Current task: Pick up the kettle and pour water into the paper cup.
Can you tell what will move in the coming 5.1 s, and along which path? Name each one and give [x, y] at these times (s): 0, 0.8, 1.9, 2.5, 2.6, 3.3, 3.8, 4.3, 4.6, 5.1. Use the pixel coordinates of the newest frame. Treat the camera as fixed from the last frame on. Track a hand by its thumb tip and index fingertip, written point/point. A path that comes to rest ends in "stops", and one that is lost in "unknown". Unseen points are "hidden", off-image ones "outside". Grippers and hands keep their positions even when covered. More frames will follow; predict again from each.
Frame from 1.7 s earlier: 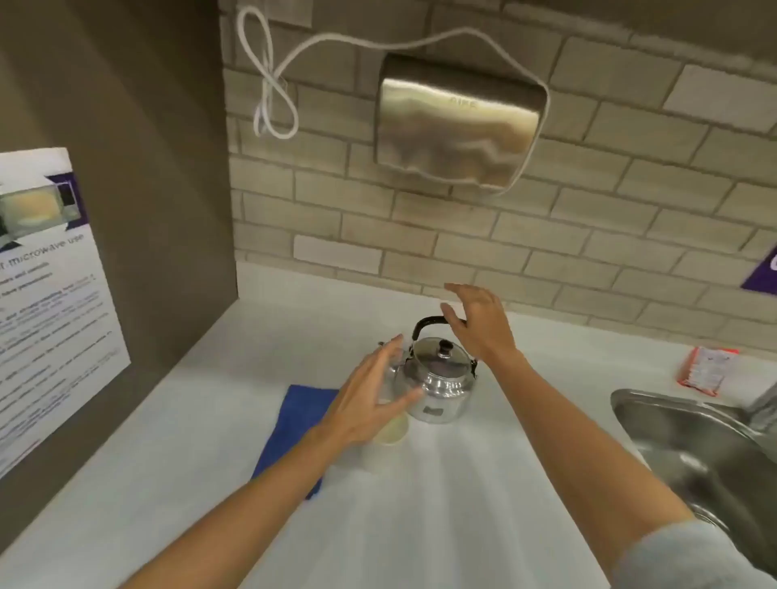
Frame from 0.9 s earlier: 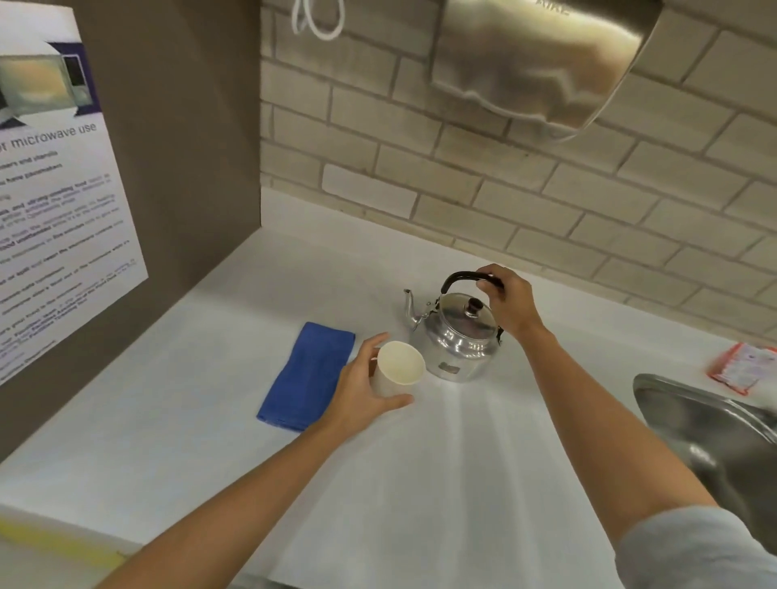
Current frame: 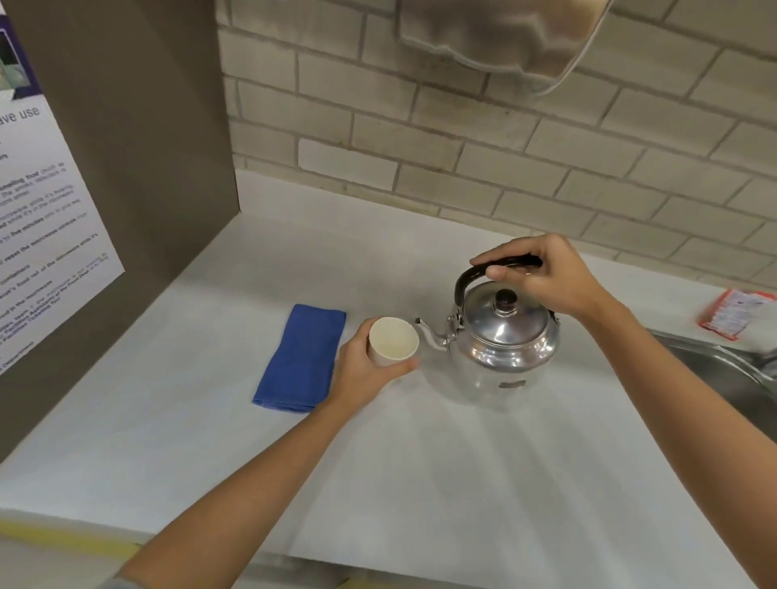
silver kettle with black handle: [504, 339] [506, 336] [514, 337] [517, 339] [516, 339] [521, 336] [523, 335] [521, 333] stops
left hand: [418, 364]/[393, 326] [419, 363]/[382, 304] [402, 370]/[374, 319] stops
right hand: [485, 271]/[474, 259] [462, 273]/[452, 265] [455, 273]/[444, 266] [453, 269]/[444, 263] [453, 270]/[444, 264] [451, 266]/[443, 263] [448, 267]/[441, 263] stops

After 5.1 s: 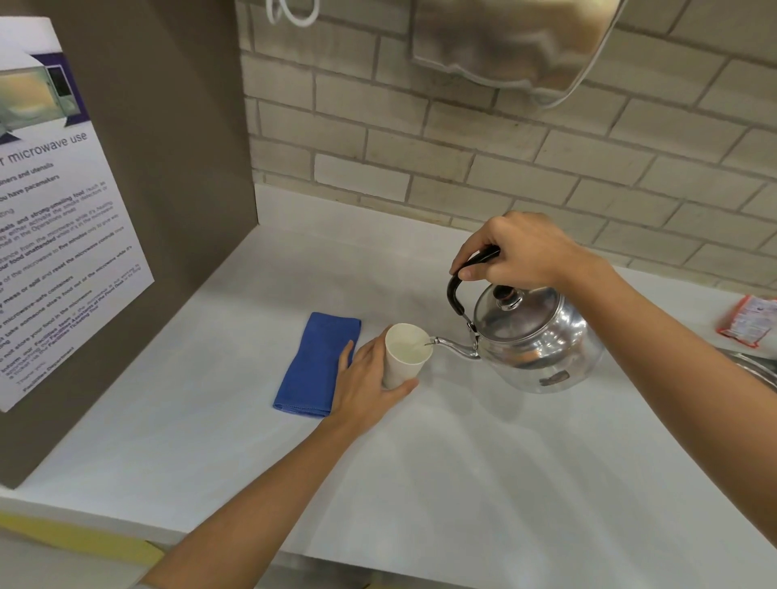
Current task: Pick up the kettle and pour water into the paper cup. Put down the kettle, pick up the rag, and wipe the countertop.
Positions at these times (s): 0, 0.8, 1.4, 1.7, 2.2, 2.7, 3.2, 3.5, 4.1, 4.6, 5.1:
silver kettle with black handle: [535, 333] [533, 331] [534, 336] [532, 334] [533, 333] [528, 344] [514, 348] [492, 332] [479, 322] stops
left hand: [417, 375]/[389, 325] [417, 375]/[390, 326] [417, 376]/[389, 326] [417, 375]/[390, 325] [417, 376]/[391, 325] [416, 375]/[390, 326] [414, 375]/[391, 327] [408, 376]/[389, 334] [407, 377]/[390, 338] [399, 378]/[387, 342] [272, 355]/[288, 333]
right hand: [459, 270]/[452, 267] [456, 268]/[449, 264] [459, 272]/[452, 268] [456, 270]/[449, 266] [454, 269]/[448, 265] [475, 272]/[468, 267] [496, 279]/[499, 274] [492, 269]/[495, 267] [475, 266]/[478, 264] [483, 263]/[486, 263] [333, 282]/[340, 258]

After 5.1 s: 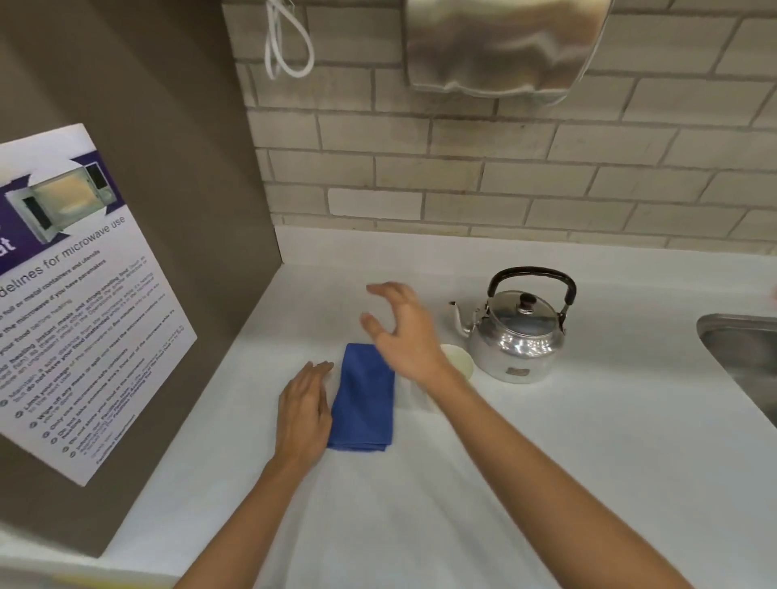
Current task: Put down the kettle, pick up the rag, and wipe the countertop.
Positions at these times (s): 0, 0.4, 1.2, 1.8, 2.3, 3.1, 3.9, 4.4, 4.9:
blue folded rag: [363, 398] [360, 395] [357, 393] [379, 466] [409, 509] [477, 539] [591, 476] [598, 456] [574, 481]
left hand: [315, 394]/[327, 369] [310, 404]/[312, 366] [309, 400]/[308, 370] [310, 406]/[311, 376] [317, 429]/[315, 396] [338, 442]/[339, 403] [406, 459]/[402, 420] [426, 431]/[412, 391] [474, 394]/[441, 358]
right hand: [365, 316]/[368, 290] [341, 370]/[367, 342] [340, 376]/[343, 346] [357, 443]/[358, 403] [383, 483]/[379, 438] [455, 505]/[446, 457] [571, 446]/[570, 410] [574, 426]/[577, 393] [541, 452]/[538, 411]

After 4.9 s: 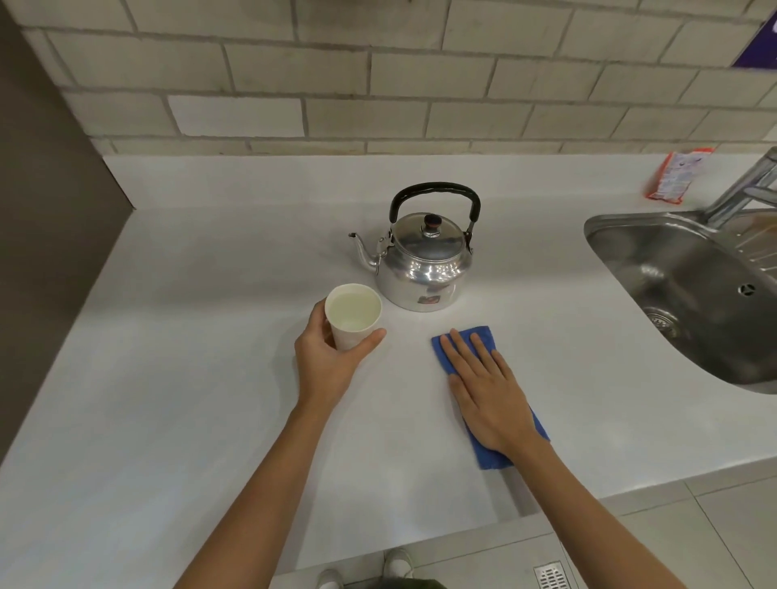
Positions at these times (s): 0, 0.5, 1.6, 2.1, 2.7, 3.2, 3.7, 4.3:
white paper cup: [353, 316] [333, 321] [266, 339] [267, 344] [267, 344] [270, 339] [338, 310] [353, 306]
blue folded rag: [488, 396] [436, 383] [394, 393] [404, 387] [407, 389] [482, 387] [502, 375] [486, 407]
left hand: [384, 334]/[346, 299] [362, 332]/[325, 300] [299, 349]/[256, 318] [279, 408]/[232, 362] [277, 406]/[243, 372] [308, 353]/[268, 330] [369, 331]/[336, 302] [369, 345]/[331, 301]
right hand: [457, 375]/[451, 336] [402, 367]/[392, 329] [361, 377]/[349, 340] [372, 368]/[368, 329] [372, 373]/[364, 332] [453, 364]/[449, 326] [478, 351]/[478, 317] [453, 385]/[448, 343]

